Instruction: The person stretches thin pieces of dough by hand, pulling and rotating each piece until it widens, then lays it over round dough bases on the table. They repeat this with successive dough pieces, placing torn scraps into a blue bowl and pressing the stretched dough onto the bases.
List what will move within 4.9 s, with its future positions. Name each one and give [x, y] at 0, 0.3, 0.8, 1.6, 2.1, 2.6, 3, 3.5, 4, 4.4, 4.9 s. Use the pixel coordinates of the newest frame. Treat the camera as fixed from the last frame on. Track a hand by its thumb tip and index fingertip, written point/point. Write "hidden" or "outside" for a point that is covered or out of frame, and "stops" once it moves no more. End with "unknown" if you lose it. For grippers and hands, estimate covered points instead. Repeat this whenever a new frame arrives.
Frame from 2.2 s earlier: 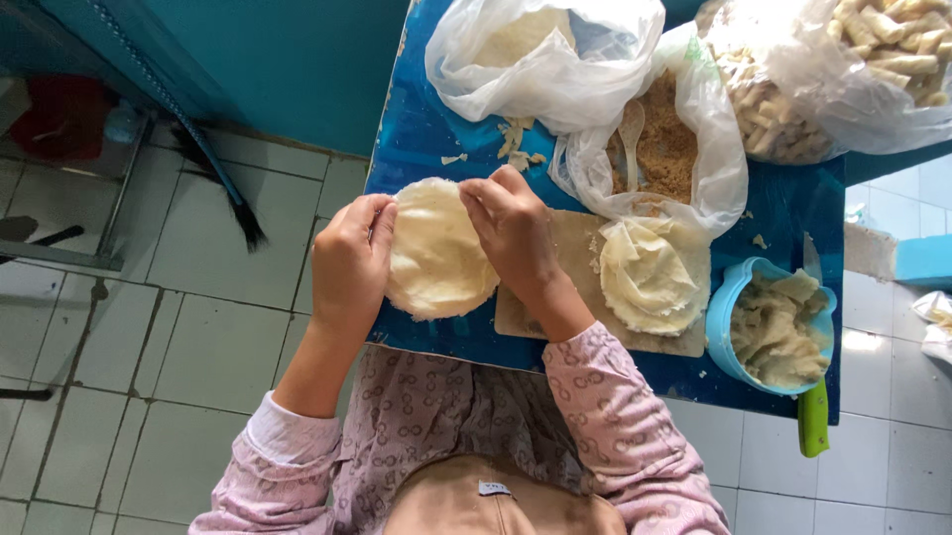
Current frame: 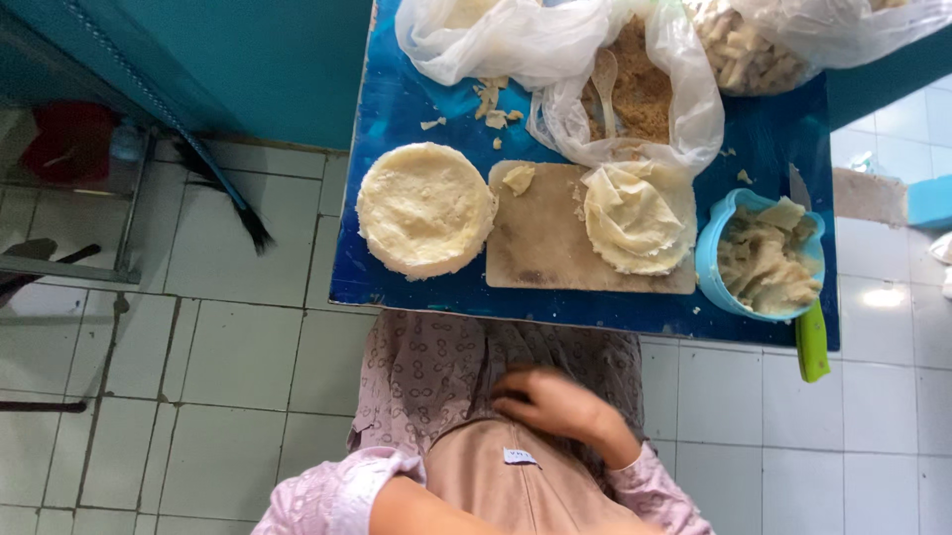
thin round dough sheet: [638, 217] [638, 217] [639, 219] [506, 319] [463, 196] [428, 207] [426, 209] stops
thin round dough sheet: hidden hidden hidden [646, 218] [646, 218] [646, 218] [646, 218] [645, 219] [645, 216] [610, 236] [607, 229]
left hand: outside [494, 361]/[477, 372] [417, 375]/[435, 354] [486, 308]/[506, 288] [402, 205]/[405, 186] [382, 237]/[391, 223] [356, 246]/[387, 225] [420, 311]/[433, 283] [578, 231]/[580, 197] [577, 222]/[588, 203] [549, 220]/[573, 216]
right hand: [500, 408]/[498, 397] [556, 429]/[594, 434] [610, 263]/[618, 253] [555, 302]/[539, 283] [529, 182]/[529, 168] [476, 235]/[472, 225] [482, 247]/[469, 228] [609, 262]/[616, 256] [603, 252]/[608, 246] [586, 245]/[571, 236] [565, 281]/[575, 266]

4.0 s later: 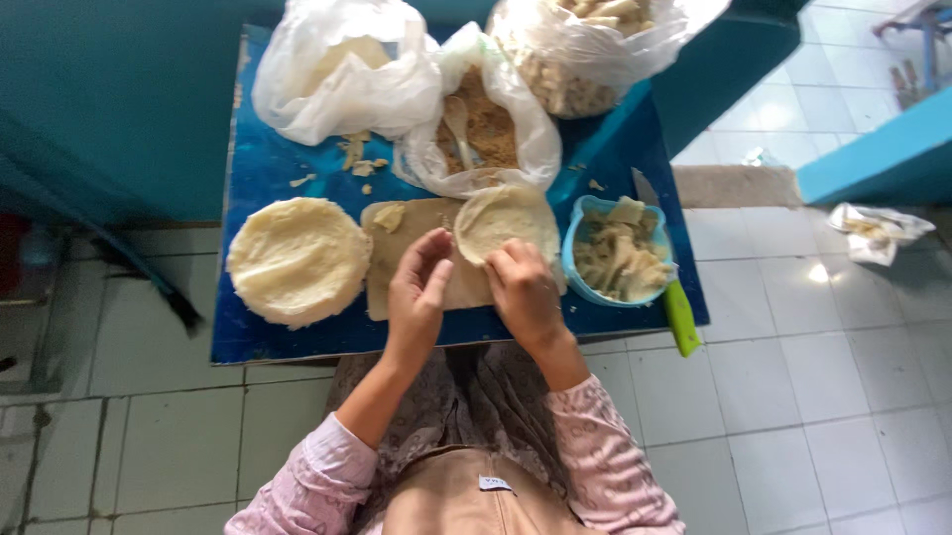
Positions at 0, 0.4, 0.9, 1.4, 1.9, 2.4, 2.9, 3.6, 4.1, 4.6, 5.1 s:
thin round dough sheet: [506, 227] [477, 250] [470, 244] [455, 247] [454, 251] [450, 245] [443, 256] [446, 255] [437, 266] [434, 269] [437, 281]
left hand: [449, 251]/[448, 220] [449, 243]/[462, 225] [428, 246]/[454, 239] [449, 274]/[439, 267] [439, 278]/[442, 272] [427, 282]/[422, 275] [423, 293]/[426, 291] [408, 291]/[419, 289] [418, 278]/[417, 267] [401, 282]/[405, 278] [421, 272]/[421, 259]
right hand: [487, 267]/[490, 261] [469, 264]/[456, 257] [453, 299]/[457, 283] [476, 261]/[469, 253] [463, 274]/[468, 254] [446, 286]/[457, 267] [456, 263]/[455, 266] [460, 266]/[455, 267] [453, 280]/[448, 279] [466, 257]/[460, 261] [464, 277]/[459, 261]

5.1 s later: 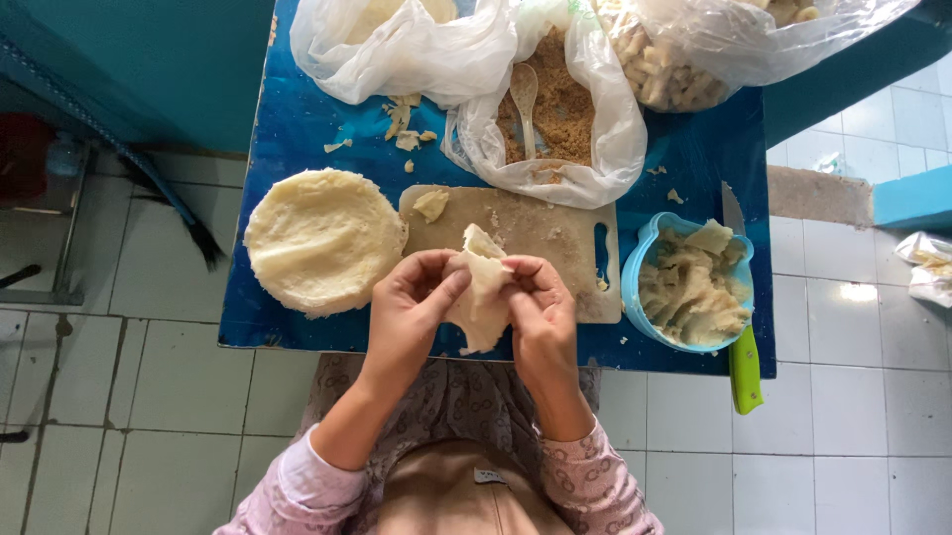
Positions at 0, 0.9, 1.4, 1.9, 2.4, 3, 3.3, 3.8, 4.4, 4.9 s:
thin round dough sheet with small hole: hidden [359, 276] [277, 356] [271, 361] [266, 365] [304, 313] [323, 237] [312, 235] stops
thin round dough sheet: [479, 290] [534, 278] [556, 234] [545, 237] [545, 237] [545, 237] [545, 237] [545, 237] [553, 233] [418, 329]
left hand: [462, 274]/[463, 258] [255, 268]/[263, 258] [296, 325]/[292, 309] [319, 319]/[326, 265] [306, 329]/[309, 289] [295, 287]/[297, 236] [301, 196]/[291, 163] [283, 202]/[276, 166] [384, 268]/[359, 221] [400, 296]/[422, 260]
right hand: [508, 285]/[505, 266] [615, 258]/[603, 240] [468, 261]/[472, 232] [320, 220]/[300, 216] [318, 278]/[284, 226] [389, 264]/[385, 256] [367, 181]/[371, 182] [358, 185]/[360, 154] [536, 268]/[540, 262] [491, 304]/[481, 271]

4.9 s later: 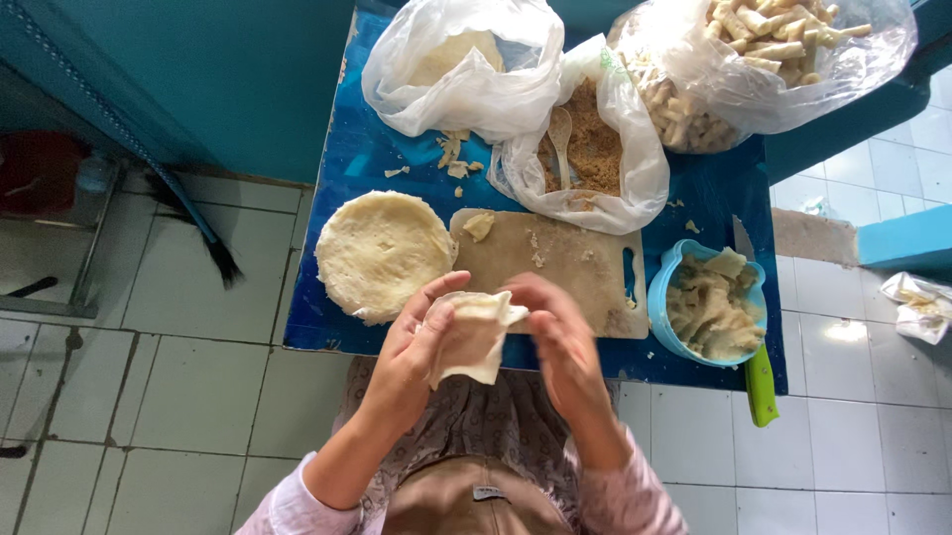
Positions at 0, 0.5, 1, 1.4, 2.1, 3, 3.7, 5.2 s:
thin round dough sheet: [472, 336] [408, 292] [383, 252] stops
white plastic bag: [461, 67] [461, 67] [461, 67] [461, 67] [469, 86] [478, 54] [475, 50] [472, 81]
stack of round dough sheets: [455, 58] [455, 58] [455, 58] [455, 58] [455, 58] [455, 40] [450, 64] [527, 264]
left hand: [447, 309]/[465, 278] [370, 262]/[368, 256] [347, 221]/[343, 213] [415, 255]/[394, 208] [429, 274]/[401, 223] [428, 30]/[440, 39] [385, 18]/[385, 34] [490, 264]/[506, 236]
right hand: [527, 320]/[516, 290] [447, 245]/[438, 239] [422, 216]/[424, 210] [422, 214]/[426, 204] [477, 176]/[469, 180] [439, 56]/[442, 55] [490, 73]/[483, 60] [504, 288]/[509, 265]

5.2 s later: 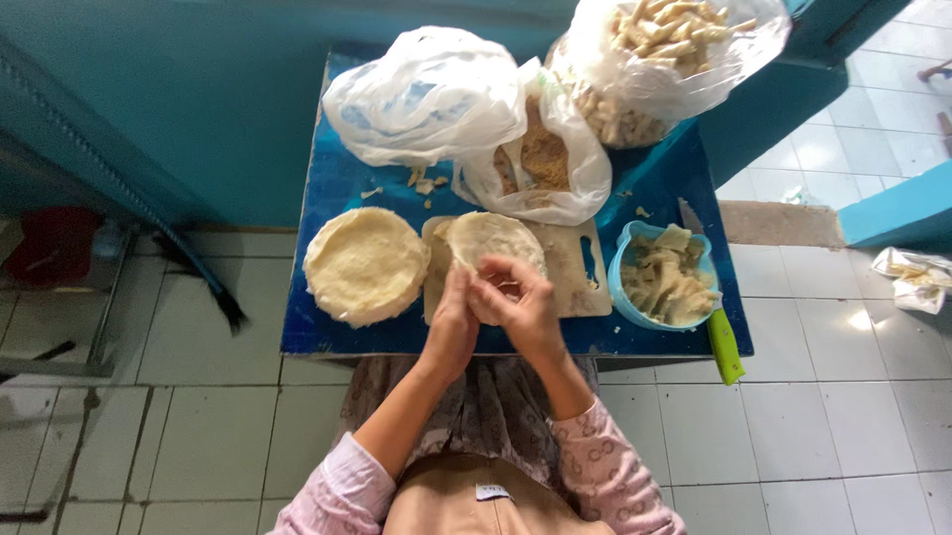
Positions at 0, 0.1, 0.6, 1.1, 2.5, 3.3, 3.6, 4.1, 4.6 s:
stack of round dough sheets: [495, 259] [498, 260] [491, 268] [505, 277] [479, 292] [468, 296] [446, 297] [410, 277] [502, 264]
small stack of floury dough sheets: hidden hidden hidden hidden hidden hidden [511, 294] [535, 259] [546, 262]
left hand: [462, 262]/[477, 239] [462, 264]/[482, 241] [466, 277]/[468, 247] [457, 283]/[467, 258] [446, 288]/[467, 271] [465, 312]/[463, 274] [416, 288]/[436, 273] [372, 292]/[378, 262] [507, 318]/[487, 255]
right hand: [479, 284]/[482, 264] [483, 286]/[482, 279] [506, 275]/[506, 273] [581, 258]/[574, 254] [523, 290]/[513, 277] [470, 324]/[482, 284] [537, 279]/[535, 276] [526, 281]/[529, 257] [524, 300]/[519, 295]

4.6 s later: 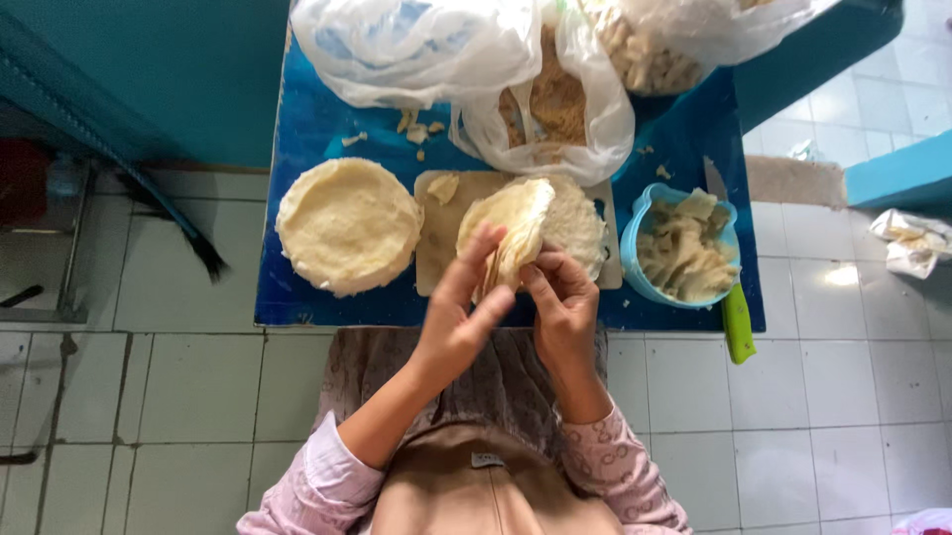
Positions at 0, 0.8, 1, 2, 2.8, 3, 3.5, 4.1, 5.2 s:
stack of round dough sheets: [507, 232] [482, 237] [462, 239] [437, 239] [510, 261] [527, 258] [461, 289] [489, 269] [482, 286]
small stack of yellowish dough sheets: hidden hidden [477, 244] [534, 222] stops
left hand: [509, 291]/[489, 219] [456, 260]/[459, 228] [450, 246]/[467, 234] [388, 231]/[404, 206] [513, 298]/[504, 261] [509, 293]/[505, 261] [436, 258]/[444, 208] [434, 262]/[473, 225] [442, 297]/[472, 278]
right hand: [527, 268]/[522, 263] [508, 263]/[506, 256] [499, 266]/[497, 266] [510, 270]/[525, 252] [539, 266]/[531, 250] [558, 253]/[557, 237] [464, 356]/[469, 299] [478, 306]/[475, 287] [460, 310]/[476, 297]

